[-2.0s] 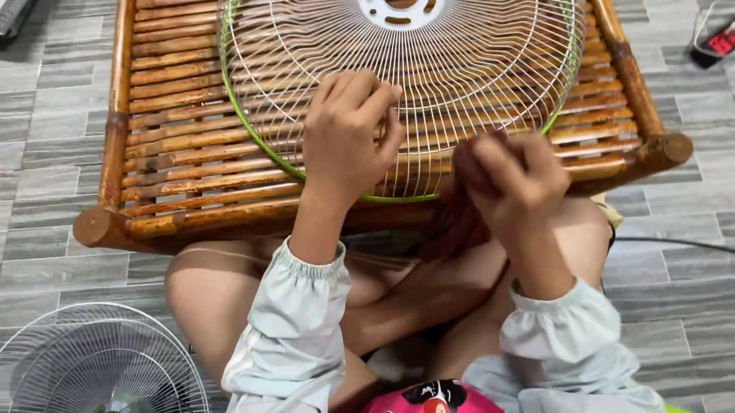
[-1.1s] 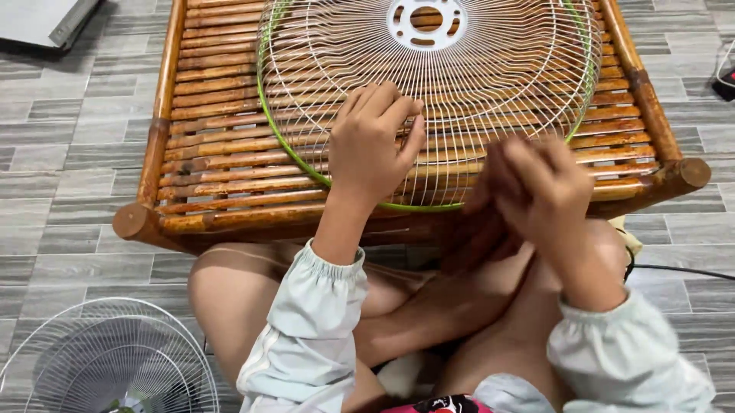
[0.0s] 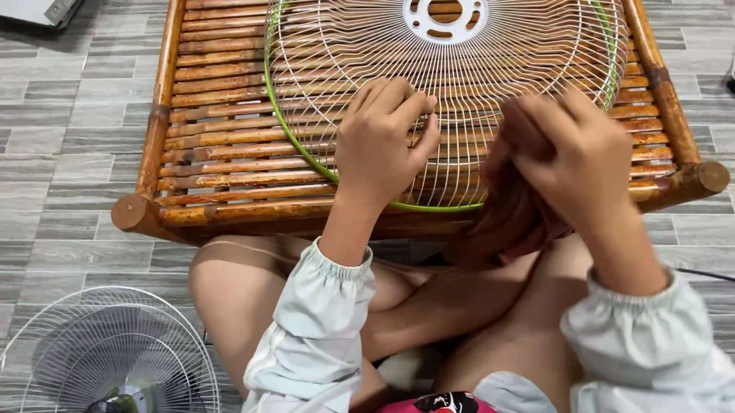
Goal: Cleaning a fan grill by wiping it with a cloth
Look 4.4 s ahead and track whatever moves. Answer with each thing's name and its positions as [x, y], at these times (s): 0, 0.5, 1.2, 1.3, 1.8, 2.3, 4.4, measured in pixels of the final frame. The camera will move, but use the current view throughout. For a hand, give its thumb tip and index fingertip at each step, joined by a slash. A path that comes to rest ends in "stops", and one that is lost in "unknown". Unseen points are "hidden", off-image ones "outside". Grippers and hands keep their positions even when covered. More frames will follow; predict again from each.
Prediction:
reddish-brown cloth: [511, 197] [517, 193] [510, 196] [510, 219] [511, 181] [529, 187] [560, 158]
left hand: [430, 113]/[429, 113] [428, 120]/[432, 112] [429, 121]/[430, 115] [428, 123]/[430, 116] [427, 128]/[433, 115] [428, 125]/[428, 121] [434, 128]/[437, 125]
right hand: [518, 145]/[522, 102] [526, 136]/[526, 104] [523, 150]/[534, 114] [527, 195]/[539, 164] [495, 82]/[491, 50] [513, 115]/[519, 77] [529, 79]/[503, 58]

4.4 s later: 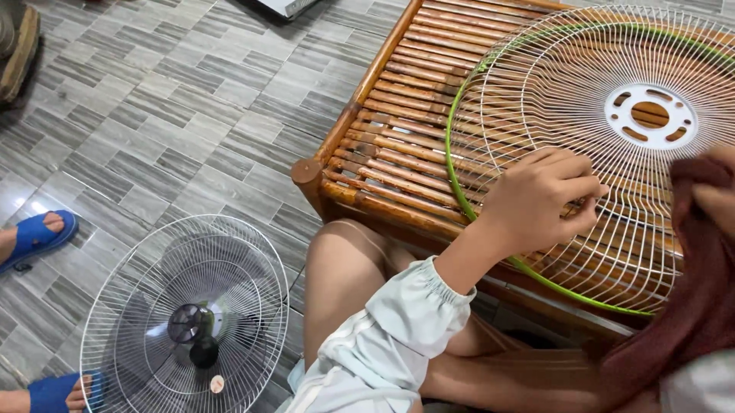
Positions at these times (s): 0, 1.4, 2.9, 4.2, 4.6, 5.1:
white wire fan grill with green rim: [637, 138] [635, 135] [633, 140] [620, 135] [640, 123] [645, 123]
reddish-brown cloth: [695, 281] [648, 227] [661, 310] [623, 235] [641, 285] [644, 300]
left hand: [593, 196]/[597, 193] [574, 179]/[586, 176] [546, 160]/[560, 161] [609, 205]/[626, 175] [605, 202]/[610, 182] [606, 202]/[615, 181]
right hand: [687, 187]/[665, 157] [634, 124]/[637, 108] [659, 251]/[682, 237] [634, 115]/[640, 116] [660, 213]/[685, 194] [670, 229]/[696, 211]

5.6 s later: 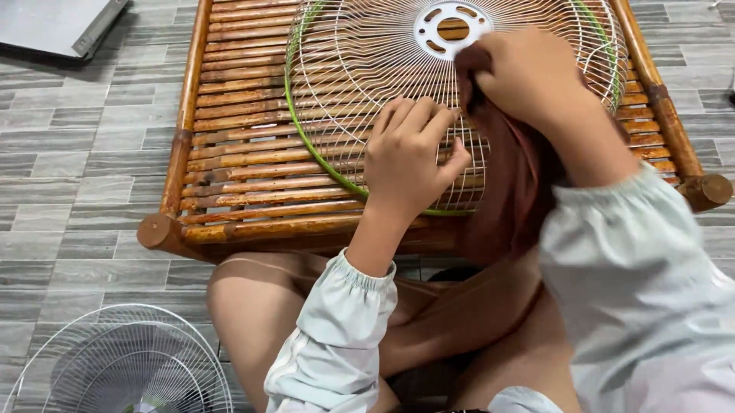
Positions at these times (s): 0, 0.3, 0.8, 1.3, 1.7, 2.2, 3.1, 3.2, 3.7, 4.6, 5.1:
white wire fan grill with green rim: [450, 55] [452, 55] [457, 51] [459, 52] [444, 60] [457, 59] [478, 63] [483, 60] [460, 56] stops
reddish-brown cloth: [511, 166] [539, 184] [540, 195] [519, 200] [491, 150] [542, 214] [513, 234] [507, 242] [492, 172] [501, 212] [482, 197]
left hand: [456, 139]/[453, 117] [454, 138]/[455, 118] [455, 138]/[452, 119] [453, 139]/[458, 115] [452, 135]/[455, 111] [447, 134]/[450, 117] [434, 144]/[437, 128] [434, 147]/[436, 130] [435, 143]/[440, 125] [434, 146]/[434, 129] [431, 143]/[424, 118]
right hand: [488, 74]/[489, 59] [499, 94]/[492, 83] [489, 114]/[494, 94] [516, 141]/[527, 114] [459, 56]/[454, 27] [529, 169]/[543, 143] [508, 220]/[512, 196] [507, 238]/[510, 221] [474, 62]/[484, 42] [484, 145]/[486, 113] [448, 115]/[452, 94]

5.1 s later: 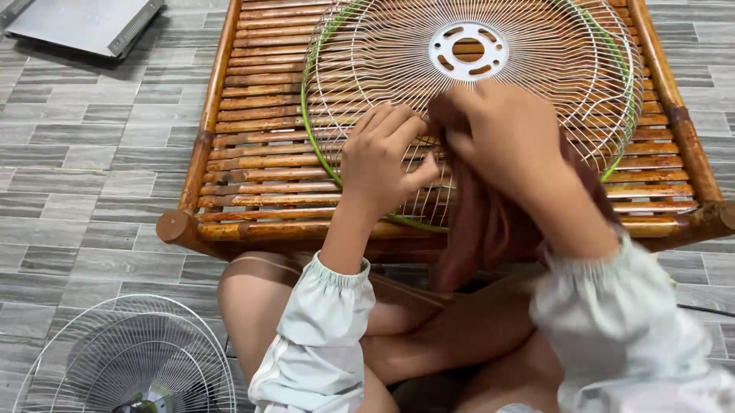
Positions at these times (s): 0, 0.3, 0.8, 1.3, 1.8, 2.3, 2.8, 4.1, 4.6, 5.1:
white wire fan grill with green rim: [470, 71] [470, 73] [470, 72] [456, 67] [470, 76] [455, 75] [472, 74] [477, 72] [464, 69] [500, 87]
reddish-brown cloth: [482, 209] [461, 238] [500, 236] [495, 188] [528, 227] [504, 179] [523, 242] [515, 237] [491, 168] [501, 240]
left hand: [433, 153]/[428, 129] [430, 149]/[434, 133] [433, 157]/[434, 140] [435, 147]/[437, 139] [433, 134]/[435, 136] [429, 139]/[430, 140] [433, 142]/[430, 142] [453, 138]/[455, 133] [450, 145]/[450, 134] [441, 136]/[445, 138]
right hand: [453, 127]/[459, 107] [461, 229]/[453, 217] [513, 227]/[507, 208] [477, 71]/[471, 53] [532, 217]/[541, 179] [480, 80]/[486, 60] [516, 228]/[533, 207] [513, 227]/[530, 198] [474, 57]/[486, 42] [513, 200]/[521, 172]

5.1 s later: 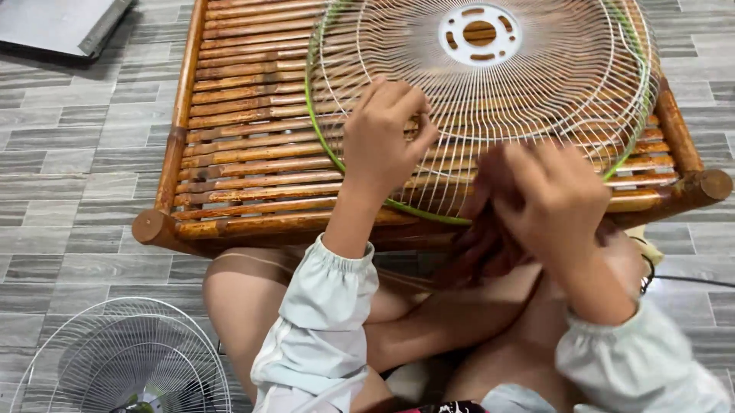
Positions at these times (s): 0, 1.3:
white wire fan grill with green rim: [481, 60] [457, 52]
left hand: [423, 115]/[427, 117] [412, 110]/[409, 111]
right hand: [500, 177]/[506, 147] [487, 219]/[489, 215]

